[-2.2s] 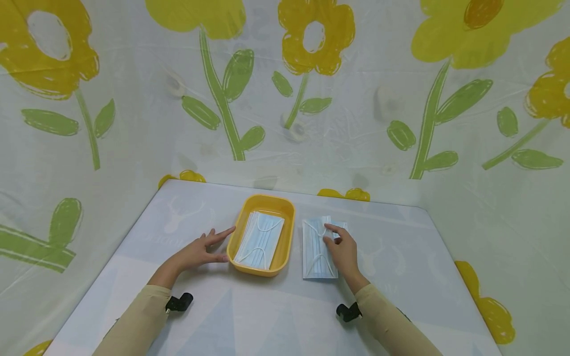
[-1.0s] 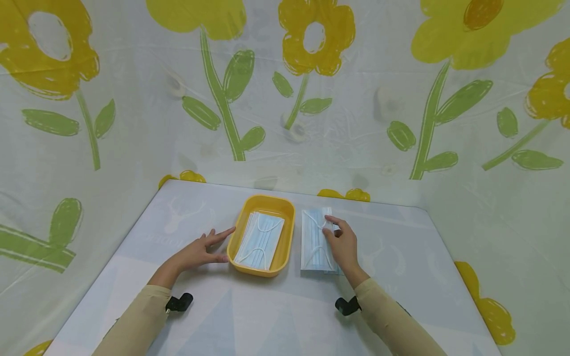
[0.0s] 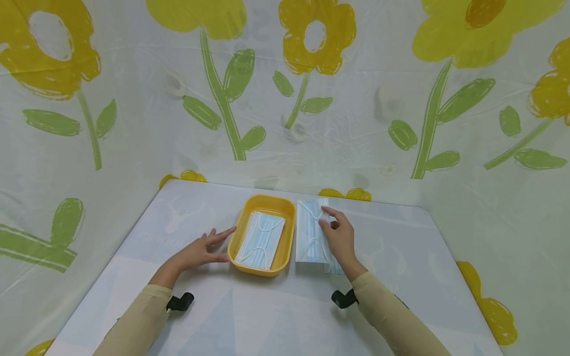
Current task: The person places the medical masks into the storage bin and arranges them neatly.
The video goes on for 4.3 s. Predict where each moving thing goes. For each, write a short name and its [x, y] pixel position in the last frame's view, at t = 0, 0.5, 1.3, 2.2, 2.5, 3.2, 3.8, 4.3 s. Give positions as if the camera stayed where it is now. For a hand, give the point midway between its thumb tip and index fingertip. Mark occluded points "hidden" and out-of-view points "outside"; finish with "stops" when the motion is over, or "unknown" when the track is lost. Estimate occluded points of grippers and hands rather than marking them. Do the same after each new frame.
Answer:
light blue medical mask: [312, 230] [306, 230] [289, 231] [272, 232] [266, 233] [261, 237] stops
right hand: [320, 215] [312, 214] [295, 215] [279, 215] [273, 217] [267, 222] [276, 221] [280, 220]

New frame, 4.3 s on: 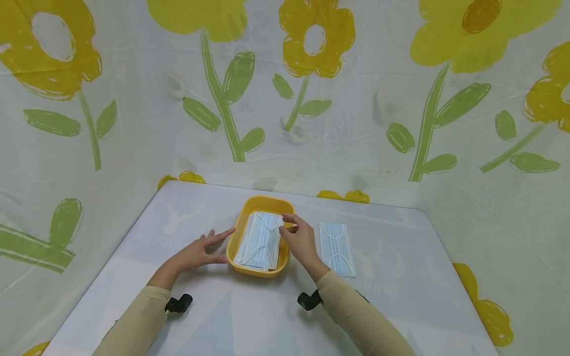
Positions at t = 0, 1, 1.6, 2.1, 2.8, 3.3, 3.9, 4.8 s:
right hand: [279, 222] [292, 221] [301, 222] [309, 226] [319, 230] [327, 231] [338, 233] [346, 235]

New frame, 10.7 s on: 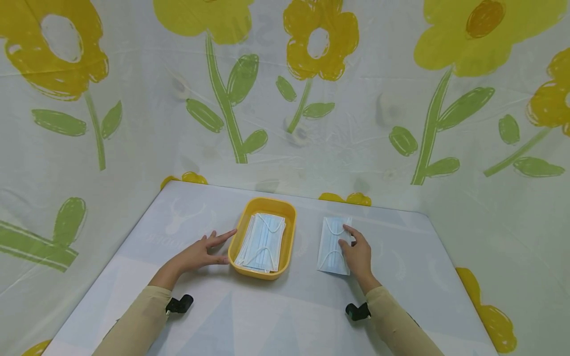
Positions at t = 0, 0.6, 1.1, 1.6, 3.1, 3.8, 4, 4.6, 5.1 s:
light blue medical mask: [334, 245] [330, 245] [327, 244] [325, 243] [306, 235] [307, 232] [307, 231] [299, 233] [289, 234]
right hand: [342, 234] [337, 234] [334, 232] [332, 232] [312, 221] [313, 219] [314, 217] [307, 219] [295, 221]

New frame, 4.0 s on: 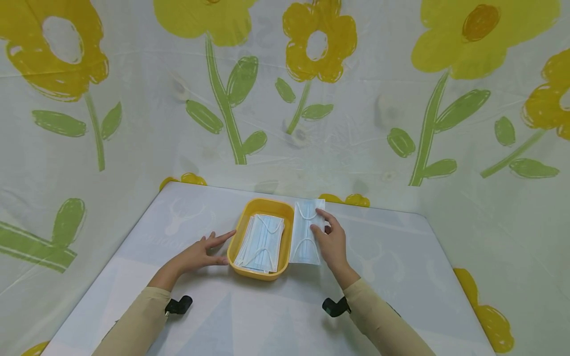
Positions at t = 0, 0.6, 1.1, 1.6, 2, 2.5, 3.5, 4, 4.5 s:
light blue medical mask: [306, 231] [298, 234] [288, 235] [277, 236] [270, 236] [263, 237] [263, 242] stops
right hand: [313, 218] [306, 219] [294, 221] [282, 222] [275, 222] [266, 224] [275, 226] [285, 227] [296, 231]

